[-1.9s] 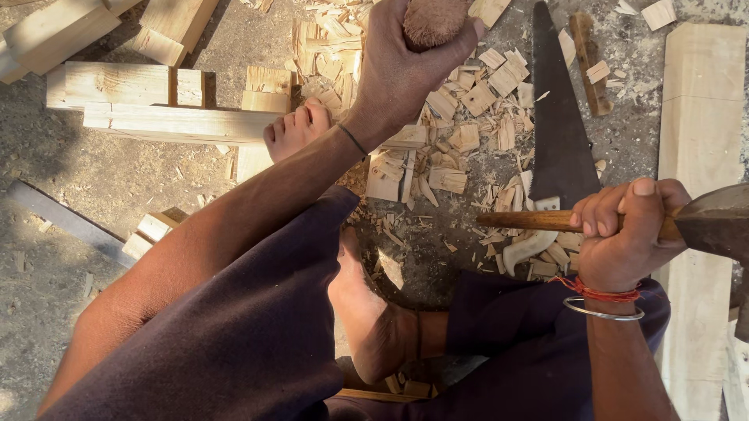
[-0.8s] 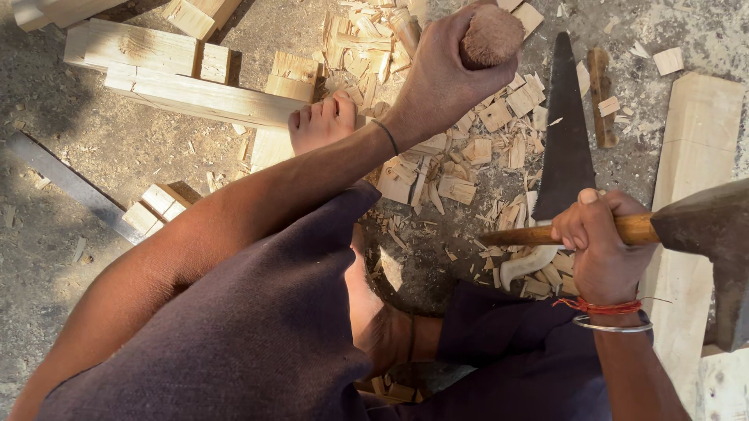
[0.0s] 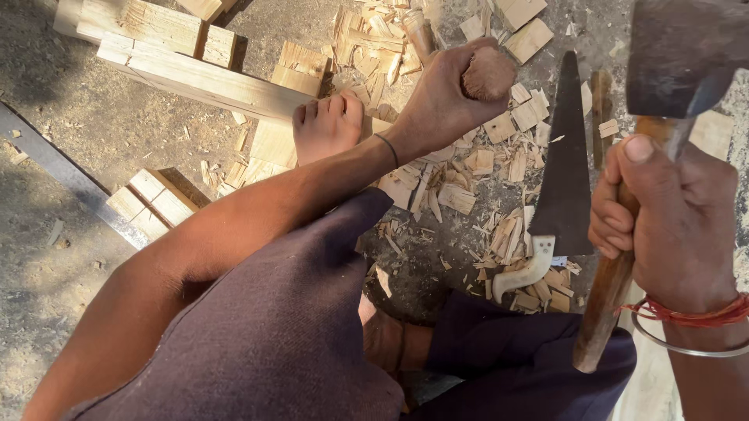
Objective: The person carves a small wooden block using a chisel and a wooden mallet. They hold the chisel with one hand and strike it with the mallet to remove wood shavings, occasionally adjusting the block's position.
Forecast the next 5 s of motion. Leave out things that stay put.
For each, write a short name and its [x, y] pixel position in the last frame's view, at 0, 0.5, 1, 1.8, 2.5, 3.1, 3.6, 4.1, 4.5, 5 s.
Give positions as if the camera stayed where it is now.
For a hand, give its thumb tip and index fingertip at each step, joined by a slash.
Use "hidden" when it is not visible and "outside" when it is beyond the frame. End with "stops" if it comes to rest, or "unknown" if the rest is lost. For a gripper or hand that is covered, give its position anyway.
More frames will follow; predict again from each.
wooden-handled chisel: [485, 78] [490, 58] [513, 70] [508, 79] [457, 44] [457, 57] [454, 58] [457, 58] [467, 62] [488, 71]
iron-headed hammer with wooden handle: [646, 170] [711, 246] [677, 241] [716, 205] [605, 252] [614, 279] [618, 279] [623, 273] [618, 272] [717, 186]
left hand: [511, 97]/[504, 73] [522, 82]/[499, 35] [543, 98]/[544, 52] [531, 108]/[533, 67] [495, 54]/[476, 29] [498, 67]/[470, 25] [497, 67]/[474, 38] [501, 64]/[476, 35] [507, 73]/[483, 28] [522, 92]/[509, 34]
right hand: [634, 156]/[622, 199] [672, 205]/[660, 242] [660, 179]/[651, 231] [564, 125]/[580, 141] [550, 227]/[558, 250] [572, 238]/[567, 264] [583, 239]/[575, 270] [584, 233]/[580, 263] [582, 232]/[577, 260] outside/[679, 207]

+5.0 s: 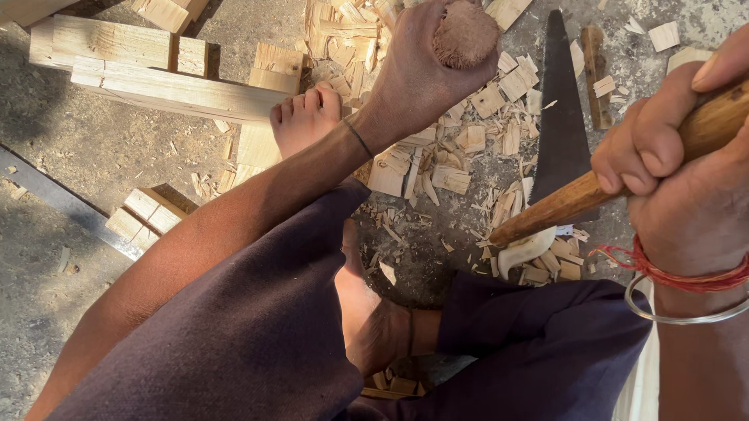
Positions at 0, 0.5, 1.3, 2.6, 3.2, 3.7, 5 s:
wooden-handled chisel: [460, 43] [468, 44] [464, 58] [446, 80] [420, 95] [411, 82] [417, 48]
iron-headed hammer with wooden handle: [696, 134] [710, 146] [595, 114] [615, 274] [611, 279] [620, 286] [622, 278]
left hand: [498, 60]/[476, 1] [502, 61]/[490, 8] [494, 84]/[475, 15] [478, 88]/[463, 69] [457, 96]/[439, 90] [455, 81]/[433, 73] [469, 31]/[456, 30]
right hand: outside/[662, 161] outside/[686, 114] [514, 102]/[542, 149] [573, 238]/[563, 260] [568, 239]/[558, 265] [578, 246]/[564, 268] [581, 239]/[573, 263]

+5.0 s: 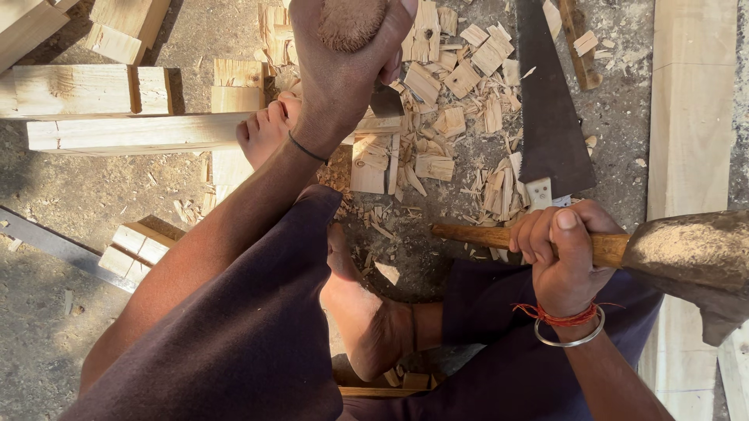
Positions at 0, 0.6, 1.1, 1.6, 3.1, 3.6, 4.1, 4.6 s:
wooden-handled chisel: [360, 40] [395, 33] [427, 31] [443, 35] [465, 12] [637, 217] [586, 172] [489, 156]
iron-headed hammer with wooden handle: [611, 249] [609, 246] [675, 150] [659, 80] [453, 298] stops
left hand: [410, 13]/[399, 14] [451, 22]/[431, 18] [469, 40]/outside [469, 60]/[452, 26] [564, 41]/[524, 14] [742, 229]/[600, 160] [613, 78]/[529, 99] [495, 4]/[475, 28]
right hand: [566, 212]/[561, 238] [565, 210]/[562, 240] [701, 114]/[686, 146] [631, 18]/[653, 108] [496, 179]/[511, 125] [625, 226]/[545, 204] [627, 147]/[575, 149] [479, 141]/[473, 142]

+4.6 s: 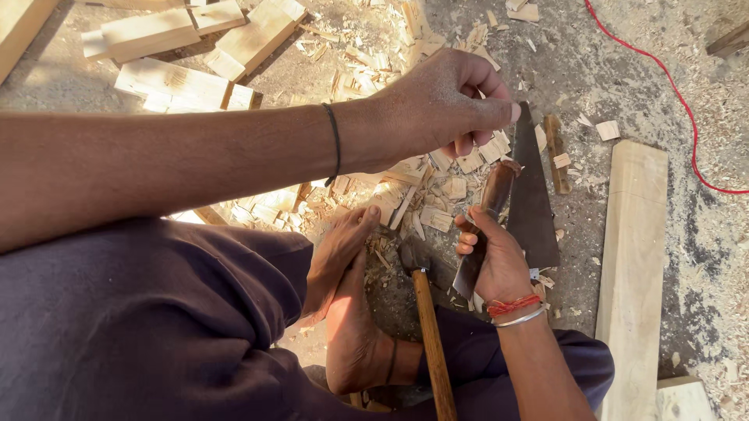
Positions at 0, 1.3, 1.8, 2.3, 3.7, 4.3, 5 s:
wooden-handled chisel: [485, 225] [422, 227] [395, 188] [482, 194] [447, 203] [429, 205] [495, 158]
long wooden beam with tenon: hidden [267, 186] [263, 155] [263, 144] [272, 164] [273, 197] [291, 202]
small rectangular wooden block: [389, 196] [389, 196] [378, 181] [449, 176] [428, 171] [404, 201] [418, 219]
left hand: [514, 114]/[499, 124] [347, 200]/[333, 182] [365, 252]/[380, 235] [328, 152]/[293, 130] [346, 181]/[327, 143] [343, 184]/[350, 172] [355, 198]/[357, 186]
right hand: [479, 210]/[474, 211] [400, 223]/[407, 221] [369, 204]/[406, 186] [474, 178]/[473, 184] [427, 190]/[432, 201] [402, 213]/[428, 205] [508, 134]/[496, 146]

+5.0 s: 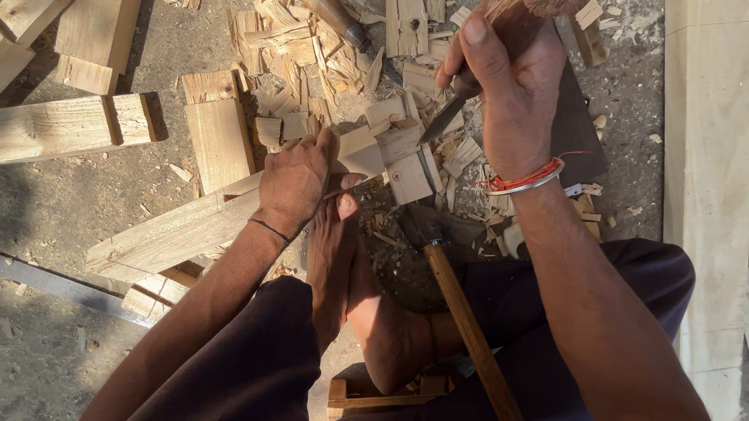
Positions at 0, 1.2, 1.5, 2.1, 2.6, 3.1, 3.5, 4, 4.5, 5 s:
wooden-handled chisel: [474, 76] [468, 81] [450, 96] [492, 64] [444, 85] [432, 108] [443, 105] [456, 99] [492, 62] [470, 70]
long wooden beam with tenon: [248, 205] [257, 204] [254, 203] [260, 197] [261, 197] [261, 197] [262, 196] [262, 198] [261, 201] [267, 202]
left hand: [324, 161]/[322, 146] [340, 160]/[328, 141] [343, 177]/[330, 141] [338, 165]/[329, 140] [343, 158]/[331, 137] [338, 159]/[333, 136] [337, 159]/[334, 139] [341, 162]/[332, 137] [337, 166]/[328, 140] [344, 174]/[330, 144]
right hand: [483, 30]/[470, 52] outside/[486, 42] [507, 30]/[465, 54] [552, 22]/[493, 51] [501, 32]/[469, 55] [481, 27]/[452, 41] [493, 45]/[463, 66] [498, 35]/[462, 59] [552, 19]/[493, 39] [527, 31]/[475, 62]

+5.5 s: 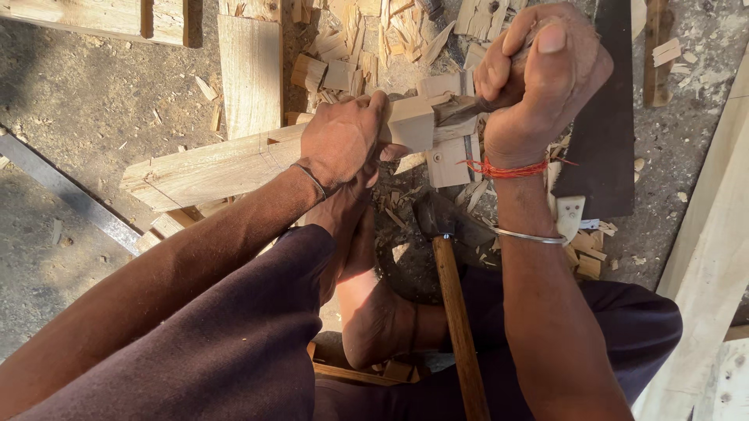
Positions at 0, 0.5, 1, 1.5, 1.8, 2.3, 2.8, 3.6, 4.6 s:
wooden-handled chisel: [497, 96] [505, 93] [485, 101] [538, 89] [510, 89] [516, 88] [539, 67] [508, 98] [578, 75]
left hand: [374, 139]/[369, 111] [370, 145]/[372, 102] [372, 137]/[371, 107] [368, 135]/[370, 111] [369, 131]/[368, 110] [369, 142]/[368, 113] [371, 131]/[369, 106] [371, 134]/[368, 110] [360, 132]/[368, 103]
right hand: [595, 13]/[528, 36] [568, 54]/[524, 67] [526, 53]/[489, 70] [646, 34]/[565, 51] [594, 27]/[534, 36] [593, 29]/[533, 51] [647, 19]/[570, 36] [580, 35]/[523, 54] [646, 50]/[574, 57]

